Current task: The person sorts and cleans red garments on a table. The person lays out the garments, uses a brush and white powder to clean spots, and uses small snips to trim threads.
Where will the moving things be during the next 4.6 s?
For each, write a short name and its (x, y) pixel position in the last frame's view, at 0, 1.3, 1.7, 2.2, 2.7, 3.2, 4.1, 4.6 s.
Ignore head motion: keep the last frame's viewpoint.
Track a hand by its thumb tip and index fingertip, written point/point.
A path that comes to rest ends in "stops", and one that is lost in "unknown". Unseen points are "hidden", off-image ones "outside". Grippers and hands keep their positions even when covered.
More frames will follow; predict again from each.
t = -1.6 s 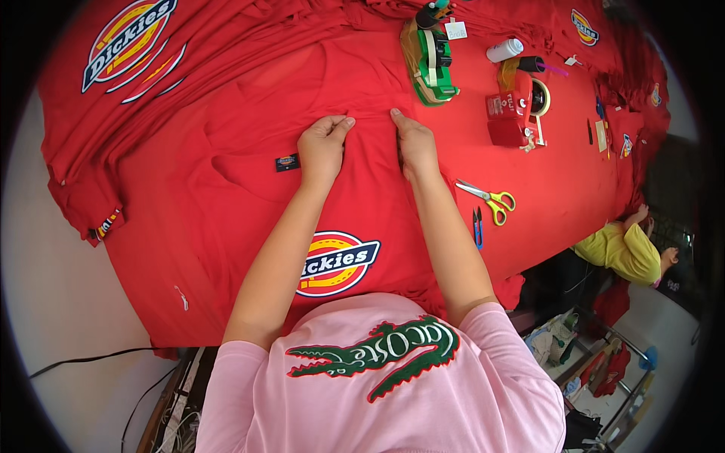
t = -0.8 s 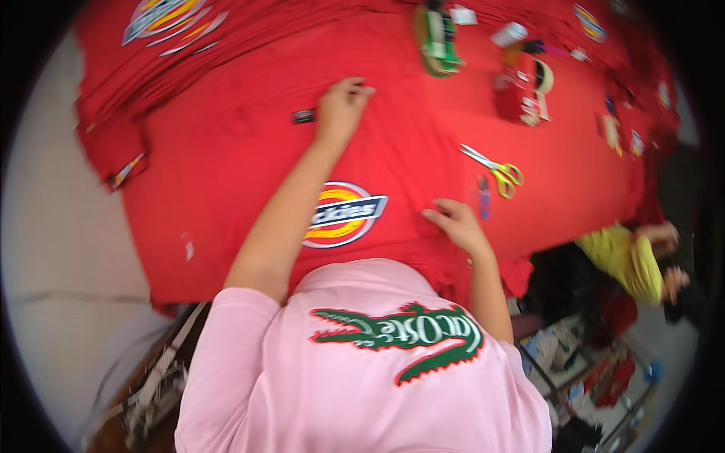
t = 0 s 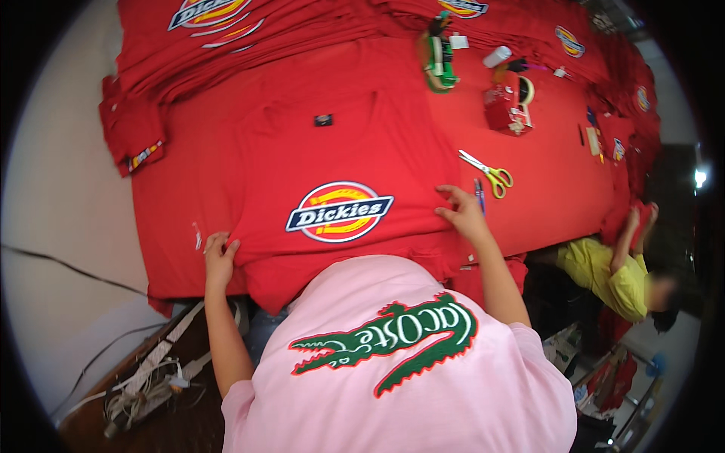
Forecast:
red Dickies tank top: (340, 193) (337, 196) (340, 194) (337, 189) (386, 232) (496, 152) outside outside
left hand: (235, 242)/(230, 241) (313, 213)/(283, 182) (267, 261)/(235, 244) (248, 254)/(242, 253) (141, 324)/(126, 258) (256, 137)/(236, 112) unknown
right hand: (438, 212)/(440, 189) (369, 194)/(384, 156) (425, 235)/(435, 206) (436, 222)/(440, 221) (602, 227)/(603, 203) (654, 209)/(649, 200) unknown

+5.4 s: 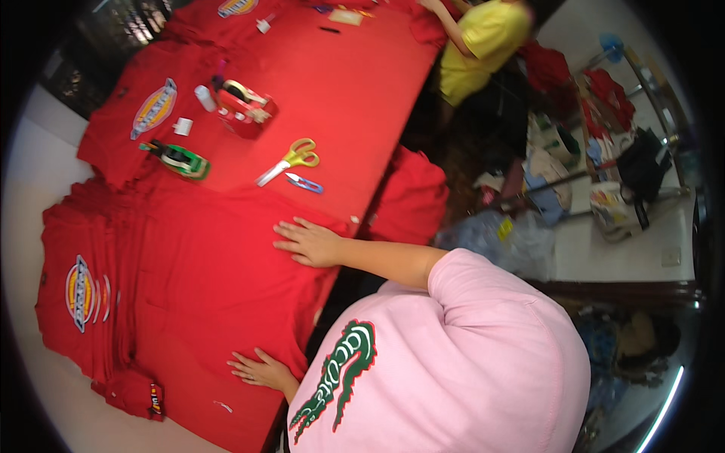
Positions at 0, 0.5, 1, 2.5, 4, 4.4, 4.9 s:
folded red garment: (408, 198) (408, 198) (403, 206) (393, 52) stops
left hand: (254, 349)/(232, 354) (251, 349)/(230, 356) (298, 247)/(276, 248) (296, 245)/(279, 245) (294, 255)/(278, 255) stops
right hand: (295, 259)/(277, 245) (418, 241)/(427, 228) (401, 244)/(406, 251) (400, 130)/(397, 134) (346, 125)/(353, 103) unknown

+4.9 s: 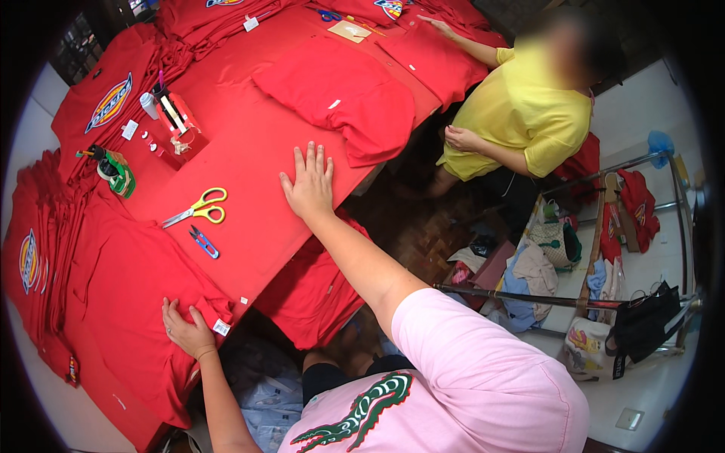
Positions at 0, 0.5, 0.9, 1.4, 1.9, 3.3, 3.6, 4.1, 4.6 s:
folded red garment: (338, 97) (338, 97) (338, 97) (338, 97) (325, 105) (322, 157) (324, 160) (326, 185) (339, 192)
right hand: (285, 175)/(301, 148) (284, 176)/(302, 148) (303, 157)/(324, 129) (303, 153)/(313, 136) (296, 158)/(296, 140) (368, 153)/(410, 143) (366, 166)/(369, 165) (355, 206)/(356, 188) (364, 197)/(353, 192)

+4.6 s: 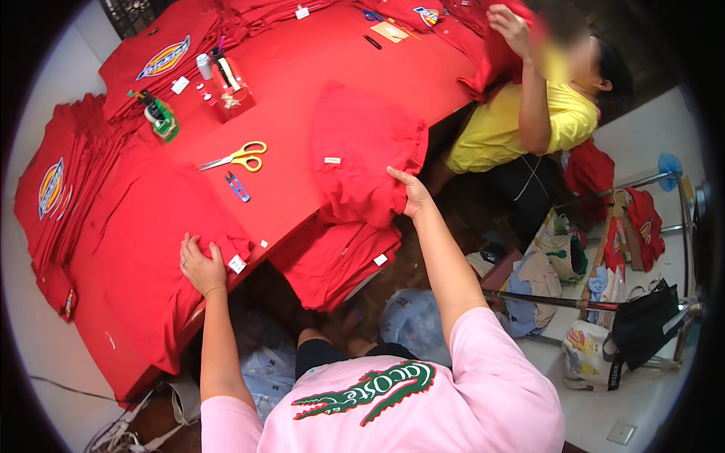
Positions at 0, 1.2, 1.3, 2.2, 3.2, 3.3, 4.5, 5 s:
folded red garment: (368, 156) (354, 218) (342, 230) (349, 249) (330, 258) stops
inside-out red tank top: (159, 243) (159, 243) (159, 243) (159, 243) (159, 243) (159, 243) (165, 256) (178, 263)
left hand: (209, 244)/(196, 238) (299, 285)/(301, 272) (317, 301)/(316, 287) (332, 276)/(323, 254) (276, 345)/(263, 343) (272, 352)/(262, 352) (143, 340)/(149, 345) (130, 315)/(137, 316)
right hand: (388, 168)/(379, 165) (431, 206)/(412, 195) (406, 227)/(398, 218) (400, 338)/(404, 330) (434, 268)/(430, 284) (428, 253)/(426, 272) (263, 281)/(267, 272) (258, 185)/(262, 173)

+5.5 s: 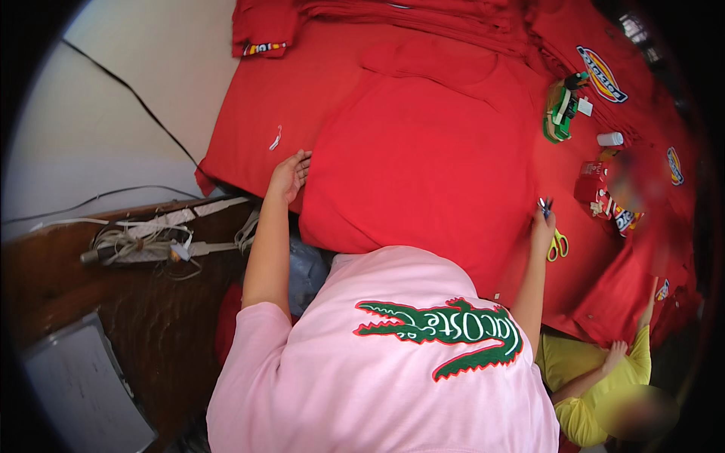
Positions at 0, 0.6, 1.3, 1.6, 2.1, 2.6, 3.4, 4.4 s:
inside-out red tank top: (419, 170) (441, 162) (434, 139) (441, 126) (437, 144) (426, 181) (458, 168) (445, 180)
blue thread snips: (546, 208) (537, 246) (555, 125) (579, 112) (600, 154) (534, 234) hidden (534, 241)
left hand: (300, 150)/(311, 154) (293, 164)/(296, 153) (365, 46)/(359, 47) (352, 24)/(349, 29) (343, 45)/(344, 47) (347, 165)/(348, 161) (405, 85)/(417, 94) (416, 126)/(423, 154)
right hand: (534, 210)/(536, 211) (525, 245)/(530, 252) (533, 111)/(535, 115) (564, 104)/(562, 109) (581, 142)/(580, 146) (531, 231)/(542, 223) (507, 127)/(496, 134) (473, 149)/(471, 174)

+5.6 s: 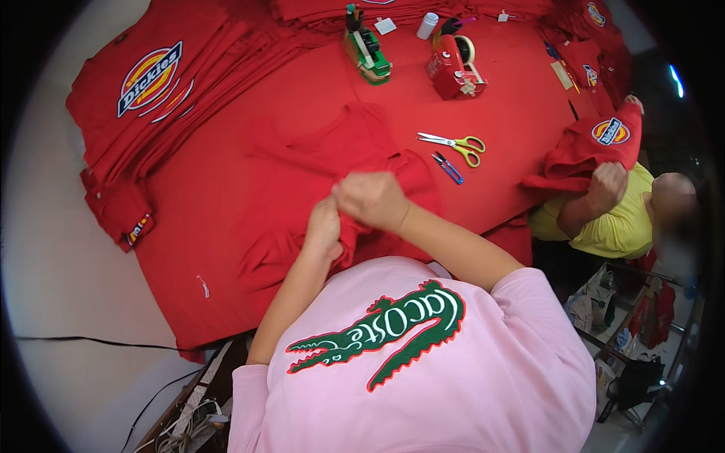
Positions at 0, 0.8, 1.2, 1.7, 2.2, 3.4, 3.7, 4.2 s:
inside-out red tank top: (334, 204) (374, 196) (383, 190) (370, 183) (370, 187) (371, 198) stops
small red bottle with white cap: (445, 84) (445, 84) (445, 84) (450, 84) (452, 96) (437, 147) (428, 148) (438, 145)
left hand: (337, 180)/(352, 189) (345, 147)/(354, 169) (384, 169)/(379, 170) (372, 171)/(375, 168) (374, 171)/(382, 163) (369, 189)/(377, 158) stops
right hand: (345, 185)/(359, 188) (434, 125)/(434, 147) (428, 150)/(431, 156) (452, 92)/(470, 81) (452, 102)/(462, 86) (441, 163)/(426, 152) (433, 164)/(415, 154) (442, 157)/(428, 145)

